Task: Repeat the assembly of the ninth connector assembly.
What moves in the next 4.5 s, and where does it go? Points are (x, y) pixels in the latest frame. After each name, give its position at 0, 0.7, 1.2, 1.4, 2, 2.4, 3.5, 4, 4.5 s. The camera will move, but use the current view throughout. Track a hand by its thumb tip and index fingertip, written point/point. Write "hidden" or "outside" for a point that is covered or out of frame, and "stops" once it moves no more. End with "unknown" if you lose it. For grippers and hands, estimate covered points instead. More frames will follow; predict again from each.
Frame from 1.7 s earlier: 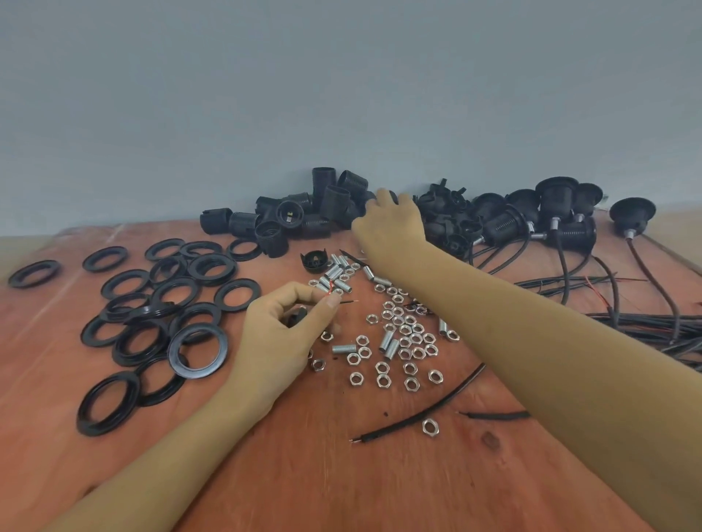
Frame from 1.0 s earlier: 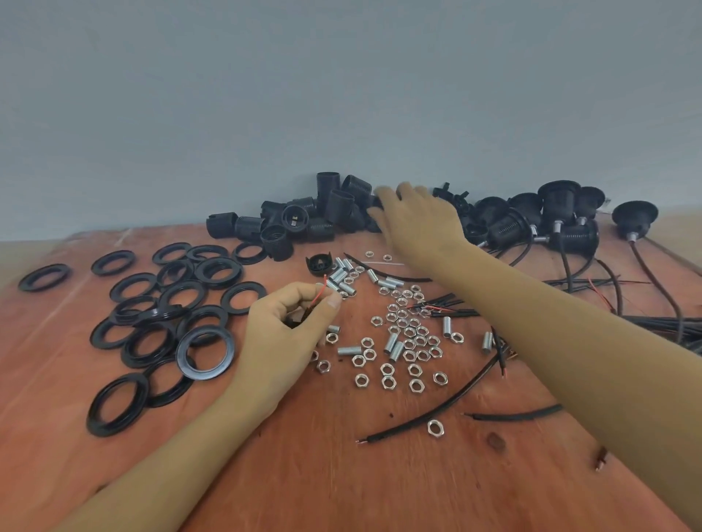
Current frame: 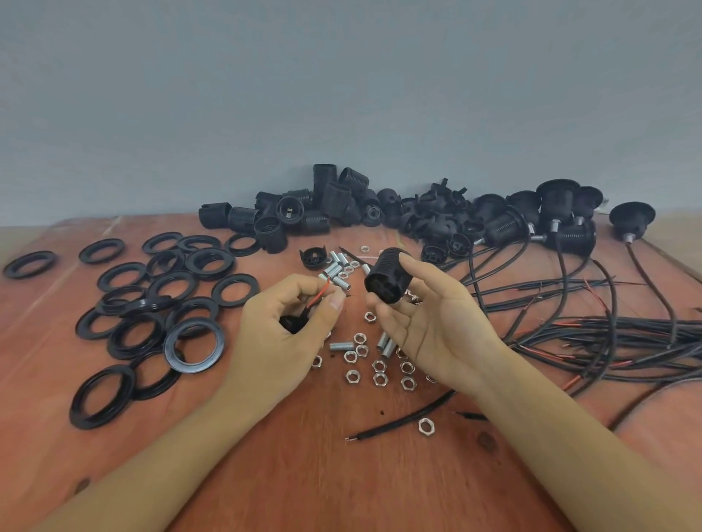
black threaded socket body: (388, 275) (368, 296) (365, 301) (363, 302) (380, 328) (379, 326) (375, 310) (372, 310) (373, 304)
black socket cap with cable: (293, 321) (290, 320) (288, 317) (287, 318) (292, 323) (295, 325) (306, 333) stops
left hand: (340, 293)/(342, 301) (336, 288)/(340, 298) (329, 286)/(330, 292) (330, 285)/(330, 293) (339, 294)/(339, 302) (342, 299)/(345, 301) (350, 305)/(348, 308) (352, 303)/(349, 309) (344, 301)/(344, 308)
right hand: (395, 260)/(370, 272) (373, 273)/(347, 288) (369, 280)/(338, 288) (366, 283)/(333, 290) (355, 284)/(355, 306) (352, 292)/(347, 314) (374, 271)/(330, 306) (369, 273)/(330, 306) (373, 269)/(339, 298)

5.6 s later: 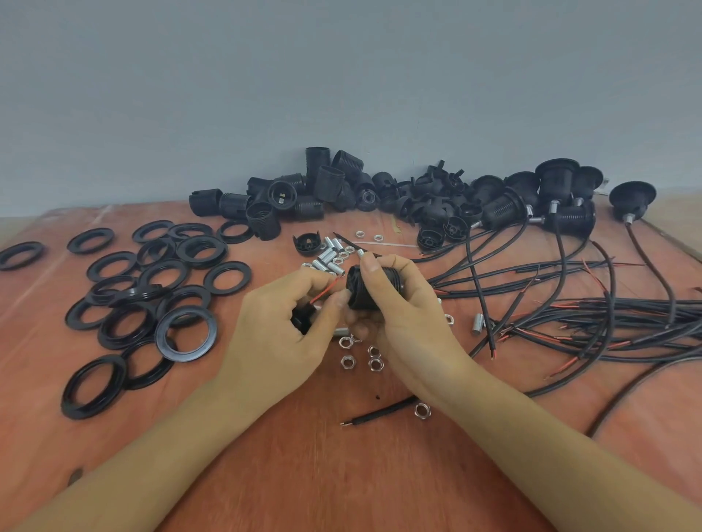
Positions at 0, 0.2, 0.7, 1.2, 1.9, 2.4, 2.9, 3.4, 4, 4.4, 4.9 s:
black threaded socket body: (372, 287) (376, 287) (377, 286) (376, 293) (376, 281) (371, 293) (366, 295) (367, 295) (364, 296) (364, 297) (374, 301)
black socket cap with cable: (303, 317) (301, 315) (297, 314) (299, 316) (299, 314) (292, 314) (313, 332) (315, 335) (313, 331) (315, 332) (320, 333)
left hand: (342, 289)/(342, 296) (346, 289)/(347, 299) (341, 289)/(343, 300) (347, 293)/(349, 302) (349, 285)/(351, 291) (329, 280)/(344, 272) (341, 270)/(346, 290) (343, 280)/(354, 297) (333, 267)/(350, 287) (337, 276)/(355, 287) (343, 290)/(344, 283)
right hand: (362, 258)/(357, 266) (365, 259)/(363, 266) (366, 255)/(361, 264) (363, 261)/(358, 273) (366, 260)/(359, 259) (373, 280)/(355, 268) (367, 279)/(348, 270) (368, 279)/(351, 272) (368, 288)/(347, 274) (372, 290)/(350, 274) (371, 285)/(368, 276)

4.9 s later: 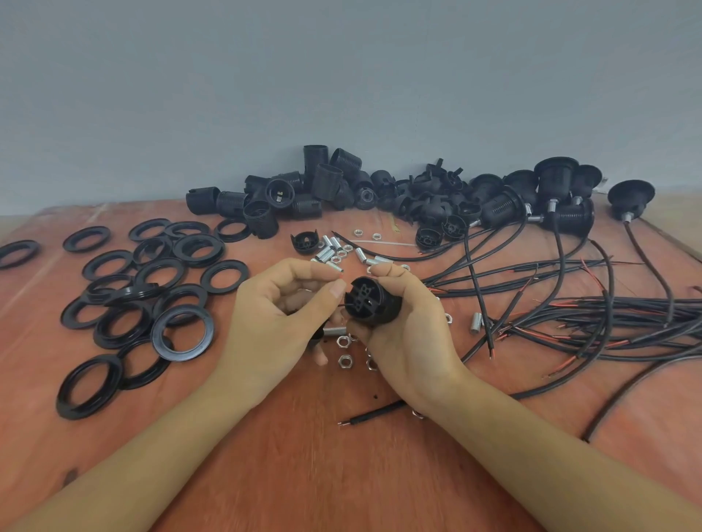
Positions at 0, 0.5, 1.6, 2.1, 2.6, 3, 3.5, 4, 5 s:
black threaded socket body: (372, 301) (373, 299) (371, 300) (370, 301) (371, 298) (367, 302) (393, 275) (369, 272) (361, 281)
black socket cap with cable: (317, 332) (300, 320) (303, 320) (298, 313) (298, 310) (305, 314) (326, 299) (333, 298) (331, 305)
left hand: (340, 289)/(342, 282) (342, 293)/(350, 287) (340, 298)/(347, 293) (337, 296)/(344, 275) (334, 296)/(342, 293) (334, 298)/(340, 297) (357, 326)/(346, 266) (358, 296)/(366, 261) (332, 279)/(355, 278)
right hand: (369, 284)/(365, 276) (372, 290)/(364, 277) (360, 285)/(358, 281) (353, 283)/(351, 280) (362, 285)/(356, 277) (355, 290)/(347, 282) (382, 251)/(389, 252) (383, 251)/(359, 231) (367, 269)/(354, 257)

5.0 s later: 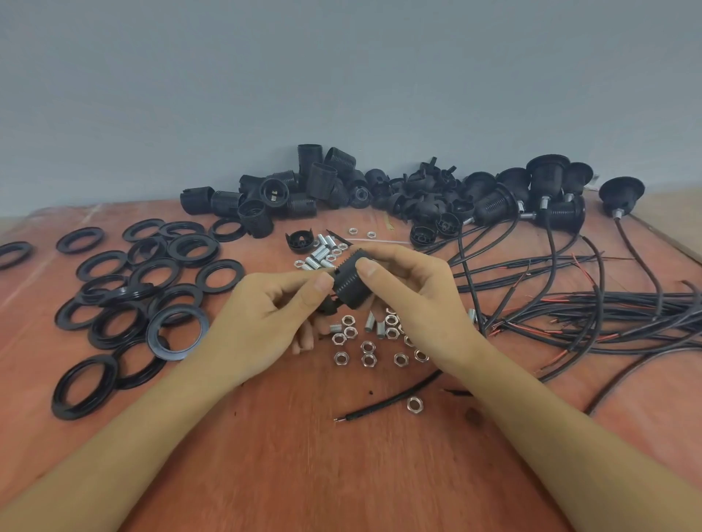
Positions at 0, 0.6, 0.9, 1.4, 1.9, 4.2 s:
black threaded socket body: (355, 279) (366, 286) (372, 290) (367, 299) (367, 303) (392, 312)
black socket cap with cable: (326, 303) (335, 297) (341, 307) (343, 315) (342, 310) (357, 328)
left hand: (327, 277)/(349, 276) (348, 302)/(350, 272) (337, 295)/(358, 318) (341, 295)/(364, 323) (360, 314)/(357, 332) (373, 343)/(375, 267)
right hand: (361, 266)/(348, 255) (363, 248)/(362, 279) (366, 248)/(367, 289) (361, 255)/(370, 289) (363, 260)/(377, 298) (377, 294)/(371, 275)

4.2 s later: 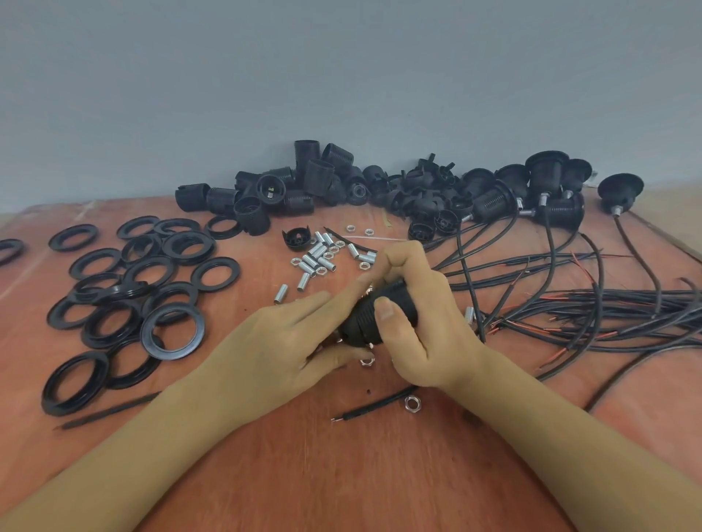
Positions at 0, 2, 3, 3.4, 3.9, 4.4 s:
black threaded socket body: (389, 310) (362, 326) (359, 277) (360, 288) (351, 268) (354, 282)
black socket cap with cable: (354, 327) (318, 335) (324, 291) (327, 297) (319, 281) (322, 293)
black plastic ring: (215, 273) (251, 256) (378, 265) (383, 281) (378, 261) (385, 277)
left hand: (370, 342)/(372, 265) (343, 317)/(343, 315) (343, 286)/(325, 292) (357, 304)/(329, 292) (342, 298)/(316, 274) (352, 313)/(323, 283)
right hand: (375, 292)/(369, 273) (255, 244)/(269, 254) (394, 295)/(371, 236) (386, 278)/(363, 249) (385, 229)/(370, 304) (371, 278)/(354, 272)

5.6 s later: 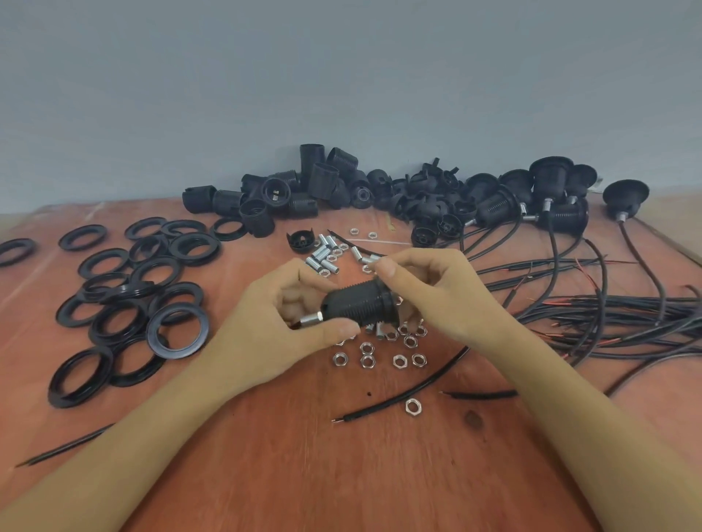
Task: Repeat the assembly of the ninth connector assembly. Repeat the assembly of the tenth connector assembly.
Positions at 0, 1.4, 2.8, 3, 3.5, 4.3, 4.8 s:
black threaded socket body: (363, 303) (340, 265) (507, 161) stops
black socket cap with cable: (331, 308) (313, 279) (514, 173) stops
black plastic ring: (387, 301) (355, 257) (504, 153) stops
threaded metal tube: hidden hidden (378, 259) (373, 261) (360, 267) (335, 278) (340, 280)
left hand: (363, 330)/(337, 295) (344, 291)/(314, 256) (320, 314)/(322, 301) (323, 315)/(323, 301) (325, 314)/(320, 316) (320, 272)/(330, 270) (327, 281)/(335, 279)
right hand: (373, 256)/(365, 274) (346, 273)/(377, 309) (419, 195)/(412, 178) (340, 263)/(344, 254) (361, 254)/(364, 244) (345, 287)/(338, 277) (346, 287)/(339, 271)

